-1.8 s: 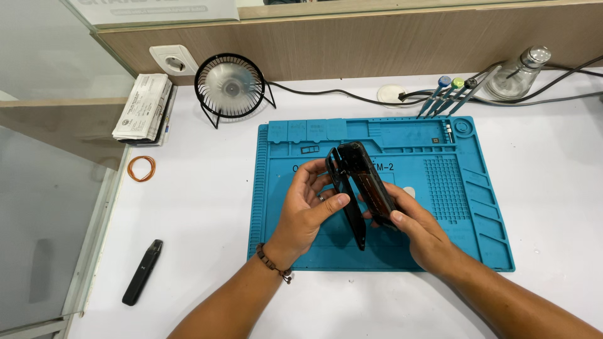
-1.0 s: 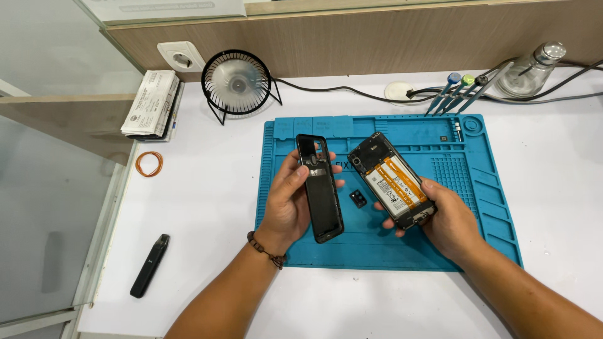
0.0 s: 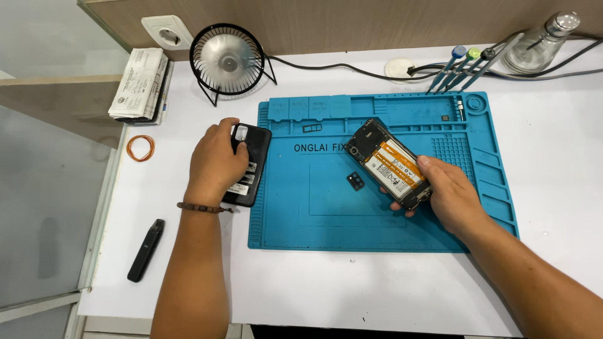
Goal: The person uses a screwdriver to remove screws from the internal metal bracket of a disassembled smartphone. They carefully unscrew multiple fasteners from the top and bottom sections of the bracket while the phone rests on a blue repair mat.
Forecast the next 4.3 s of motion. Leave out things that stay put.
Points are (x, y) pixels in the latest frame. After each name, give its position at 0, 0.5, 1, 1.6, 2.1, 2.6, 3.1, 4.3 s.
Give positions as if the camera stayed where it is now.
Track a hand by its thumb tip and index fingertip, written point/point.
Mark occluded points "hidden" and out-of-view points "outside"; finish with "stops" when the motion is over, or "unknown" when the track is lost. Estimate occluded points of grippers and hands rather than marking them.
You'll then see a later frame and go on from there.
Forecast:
opened smartphone with exposed battery: (390, 165) (400, 157) (387, 171) (353, 199) (350, 199) (355, 197) (363, 197) (361, 197)
small black camera lens cover: (355, 181) (358, 184) (279, 142) hidden hidden (242, 150) stops
left hand: (241, 147)/(236, 123) (347, 185)/(359, 177) (276, 147)/(279, 142) (260, 154)/(238, 132) (290, 165)/(275, 124) (340, 219)/(354, 172) (351, 219)/(369, 178) (355, 219)/(364, 178)
right hand: (418, 154)/(393, 163) (432, 142)/(408, 163) (415, 153)/(401, 179) (358, 216)/(361, 172) (355, 219)/(361, 177) (424, 181)/(423, 158) (418, 181)/(418, 170) (450, 96)/(452, 92)

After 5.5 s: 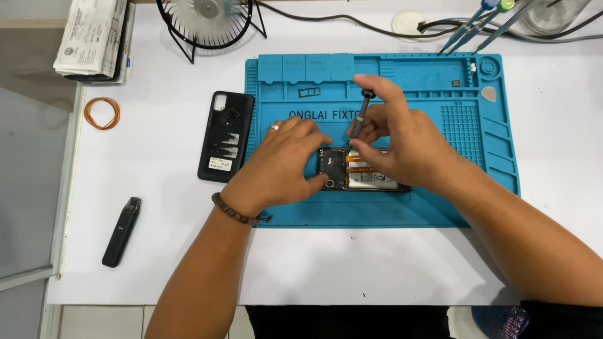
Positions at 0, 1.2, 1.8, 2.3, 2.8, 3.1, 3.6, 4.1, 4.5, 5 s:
gray screwdriver with black cap: (361, 116) (360, 132) (364, 127) (362, 133) (361, 131) (361, 134) stops
left hand: (327, 180)/(330, 146) (318, 167)/(319, 150) (319, 168)/(319, 151) (320, 170)/(319, 152) (322, 169)/(319, 151) (320, 169)/(318, 152) (321, 170)/(319, 151) (320, 170)/(319, 151) (323, 168)/(324, 148) (324, 166)/(326, 147)
right hand: (354, 148)/(357, 80) (341, 138)/(363, 125) (342, 159)/(371, 115) (357, 151)/(363, 128) (353, 157)/(364, 126) (352, 145)/(362, 127) (361, 149)/(361, 133) (359, 148)/(361, 127) (366, 147)/(358, 129) (354, 147)/(360, 125)

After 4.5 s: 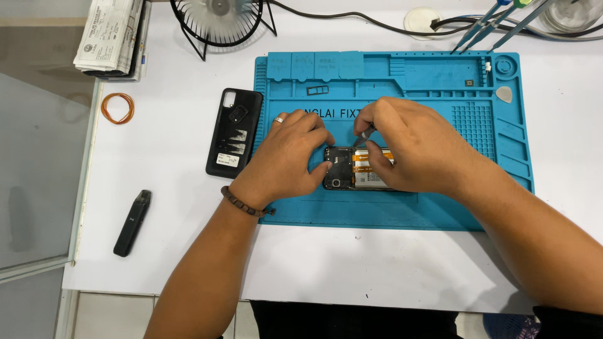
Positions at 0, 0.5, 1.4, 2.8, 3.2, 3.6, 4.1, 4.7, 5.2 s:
gray screwdriver with black cap: (366, 134) (365, 133) (376, 124) (428, 89) (378, 129) (373, 128) (367, 148) (365, 143) (366, 142)
left hand: (330, 166)/(332, 146) (331, 164)/(333, 146) (343, 146)/(341, 152) (354, 101)/(356, 98) (331, 153)/(336, 133) (332, 164)/(334, 138) (333, 163)/(334, 138) (336, 166)/(346, 158) (335, 165)/(344, 164)
right hand: (374, 146)/(366, 128) (361, 146)/(367, 124) (369, 131)/(384, 112) (419, 93)/(442, 73) (369, 139)/(372, 121) (366, 138)/(368, 122) (365, 152)/(365, 142) (372, 162)/(374, 135) (358, 163)/(371, 132)

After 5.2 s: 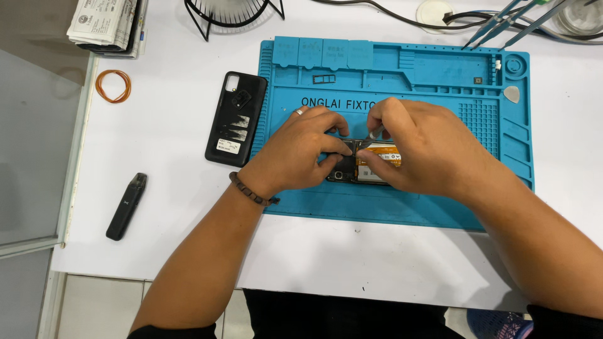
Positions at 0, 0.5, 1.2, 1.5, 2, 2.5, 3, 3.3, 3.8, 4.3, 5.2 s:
gray screwdriver with black cap: (373, 135) (374, 138) (374, 140) (375, 142) (370, 142) (373, 136) (409, 128) (464, 143) (470, 134) (466, 135) (375, 159)
left hand: (339, 157)/(348, 157) (339, 157)/(344, 156) (340, 158)/(347, 157) (340, 157)/(346, 156) (340, 157)/(346, 156) (341, 156)/(347, 155) (350, 149)/(348, 147) (363, 107)/(360, 110) (371, 77)/(368, 82) (365, 85)/(370, 86) (333, 173)/(337, 137)
right hand: (363, 156)/(379, 124) (363, 142)/(375, 128) (370, 147)/(376, 138) (364, 141)/(374, 136) (371, 146)/(373, 136) (370, 138)/(375, 128) (405, 127)/(417, 114) (458, 140)/(487, 131) (466, 128)/(490, 127) (465, 131)/(488, 126) (368, 154)/(376, 145)

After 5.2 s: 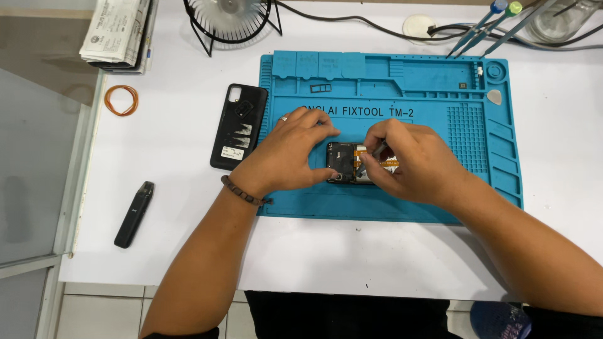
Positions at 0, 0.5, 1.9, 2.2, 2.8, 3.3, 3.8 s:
gray screwdriver with black cap: (372, 158) (372, 157) (367, 171) stops
left hand: (333, 174)/(335, 140) (331, 186)/(335, 144) (338, 185)/(338, 145) (347, 188)/(348, 146) stops
right hand: (366, 154)/(373, 144) (362, 155)/(370, 149) (366, 173)/(366, 165) (359, 166)/(371, 164) (366, 173)/(371, 165) (357, 175)/(369, 162) (360, 183)/(366, 169)

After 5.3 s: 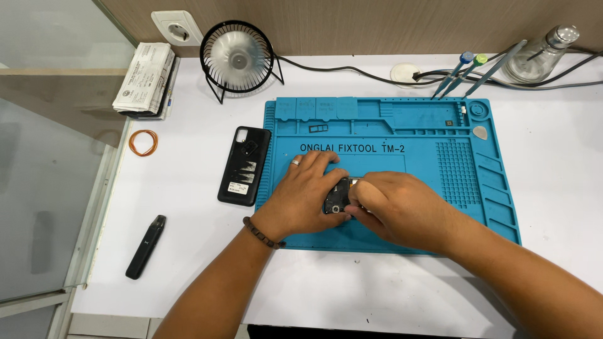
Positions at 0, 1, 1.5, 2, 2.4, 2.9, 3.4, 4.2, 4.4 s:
opened smartphone with exposed battery: (350, 195) (355, 196) (357, 196) (369, 197) stops
gray screwdriver with black cap: hidden (359, 198) (365, 195) (395, 172) (429, 193) (429, 193) (428, 189) (341, 160) (342, 159)
left hand: (345, 217)/(343, 181) (342, 218)/(342, 178) (343, 220)/(345, 180) (344, 187)/(339, 190) (355, 125)/(349, 134) (343, 127)/(342, 139) (351, 131)/(357, 129) (330, 218)/(321, 180) (330, 218)/(321, 182)
right hand: (353, 207)/(361, 206) (358, 201)/(361, 194) (359, 197)/(362, 190) (390, 175)/(402, 163) (426, 193)/(447, 184) (426, 193)/(446, 182) (424, 190)/(443, 179) (340, 160)/(342, 146) (340, 159)/(343, 146)

